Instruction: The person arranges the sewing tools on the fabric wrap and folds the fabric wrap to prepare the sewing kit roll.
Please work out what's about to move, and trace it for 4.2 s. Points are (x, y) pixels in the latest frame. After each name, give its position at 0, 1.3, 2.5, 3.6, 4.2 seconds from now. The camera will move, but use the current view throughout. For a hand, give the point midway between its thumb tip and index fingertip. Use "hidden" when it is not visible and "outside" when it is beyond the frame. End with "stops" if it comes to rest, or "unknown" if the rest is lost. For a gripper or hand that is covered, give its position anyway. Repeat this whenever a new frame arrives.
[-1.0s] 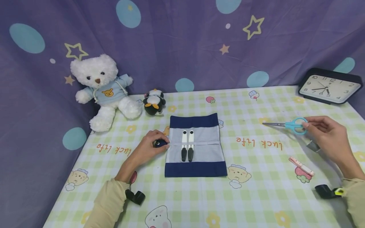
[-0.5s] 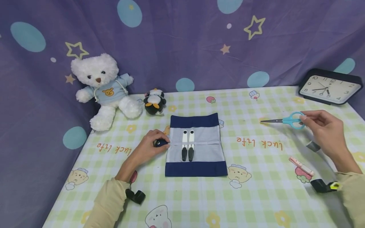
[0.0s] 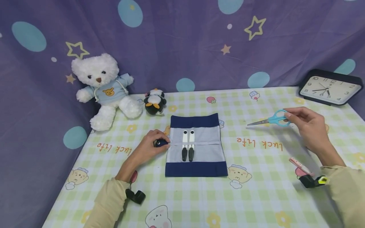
blue-handled scissors: (271, 120) (223, 122) (210, 128) (203, 136) (201, 141)
right hand: (280, 112) (227, 110) (210, 115) (198, 122) (192, 128)

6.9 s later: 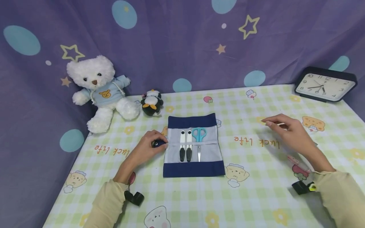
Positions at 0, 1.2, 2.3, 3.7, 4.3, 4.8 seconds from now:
small gray needle packet: hidden (311, 144) (310, 143) (301, 138) (275, 131) (252, 129)
left hand: (164, 144) (186, 141) (201, 144) stops
right hand: (260, 122) (310, 142) (310, 143) (299, 138) (273, 130) (250, 127)

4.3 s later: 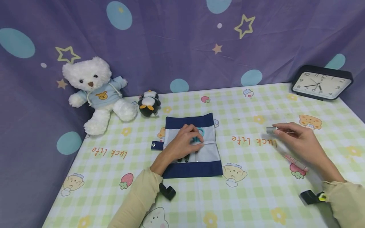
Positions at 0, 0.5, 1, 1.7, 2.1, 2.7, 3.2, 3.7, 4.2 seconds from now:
small gray needle packet: (272, 130) (249, 128) (230, 128) (211, 134) (209, 136) (207, 137) (208, 138) stops
right hand: (271, 129) (247, 126) (228, 127) (209, 131) (206, 133) (204, 135) stops

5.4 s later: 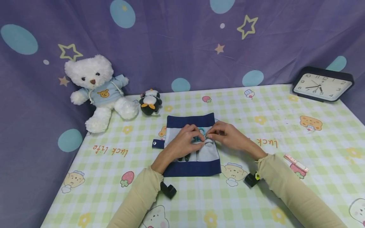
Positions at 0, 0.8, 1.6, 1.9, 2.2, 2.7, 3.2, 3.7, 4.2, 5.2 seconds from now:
pink and white seam ripper: (296, 163) (296, 163) (296, 163) (296, 163) (296, 163) (296, 163) (297, 163) (295, 161) (292, 157) (262, 139)
left hand: (200, 143) (199, 143) (184, 142) (177, 142) (172, 142) (166, 141) (163, 143) stops
right hand: (203, 136) (227, 131) (263, 135) (279, 140) (289, 147) (300, 161) (301, 169) (302, 164) (299, 155) (267, 137)

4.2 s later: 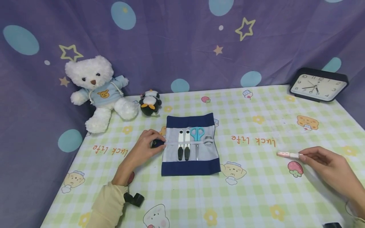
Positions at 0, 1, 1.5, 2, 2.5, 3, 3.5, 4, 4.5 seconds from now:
pink and white seam ripper: (290, 155) (261, 138) (240, 129) (224, 125) (207, 122) (192, 122) (181, 125) (176, 133) (174, 134)
right hand: (296, 154) (266, 137) (244, 127) (226, 122) (208, 119) (193, 118) (181, 121) (174, 127) (172, 128)

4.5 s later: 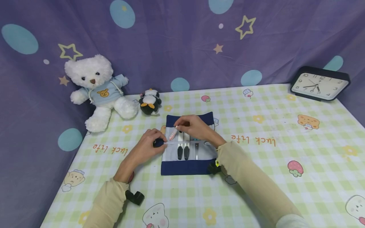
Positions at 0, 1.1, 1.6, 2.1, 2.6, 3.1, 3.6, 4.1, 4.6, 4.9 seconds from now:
pink and white seam ripper: (173, 133) (172, 134) (171, 135) (171, 135) (170, 135) (170, 135) (170, 137) (170, 137) stops
right hand: (171, 127) (168, 126) (167, 128) (168, 127) (166, 128) (165, 129) (166, 129) (166, 130) (165, 133) (165, 133)

